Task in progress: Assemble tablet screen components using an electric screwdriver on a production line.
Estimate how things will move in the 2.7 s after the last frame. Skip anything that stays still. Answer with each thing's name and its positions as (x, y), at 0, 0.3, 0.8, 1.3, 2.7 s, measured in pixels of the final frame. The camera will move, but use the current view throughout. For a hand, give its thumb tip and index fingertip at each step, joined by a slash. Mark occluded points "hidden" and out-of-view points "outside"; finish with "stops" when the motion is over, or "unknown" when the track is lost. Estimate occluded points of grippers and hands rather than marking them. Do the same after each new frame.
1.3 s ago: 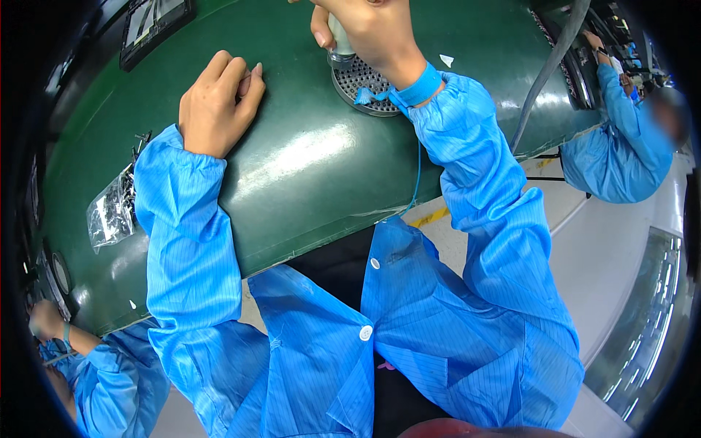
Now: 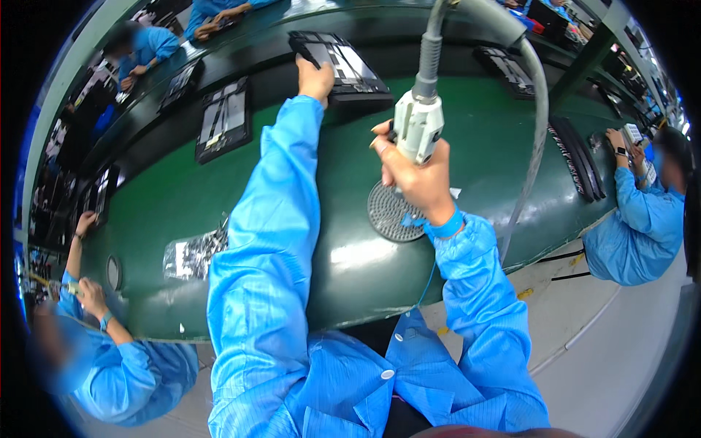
white electric screwdriver: (417, 129) (420, 119) (378, 127) (353, 156) (286, 227)
black tablet screen assembly: (342, 68) (288, 186) (328, 296) stops
left hand: (325, 59)/(305, 53) (268, 187)/(246, 160) (297, 288)/(275, 267) (237, 201)/(232, 197) (293, 219)/(295, 209)
right hand: (378, 146)/(377, 135) (379, 130)/(375, 121) (340, 137)/(339, 130) (317, 154)/(313, 145) (246, 171)/(246, 176)

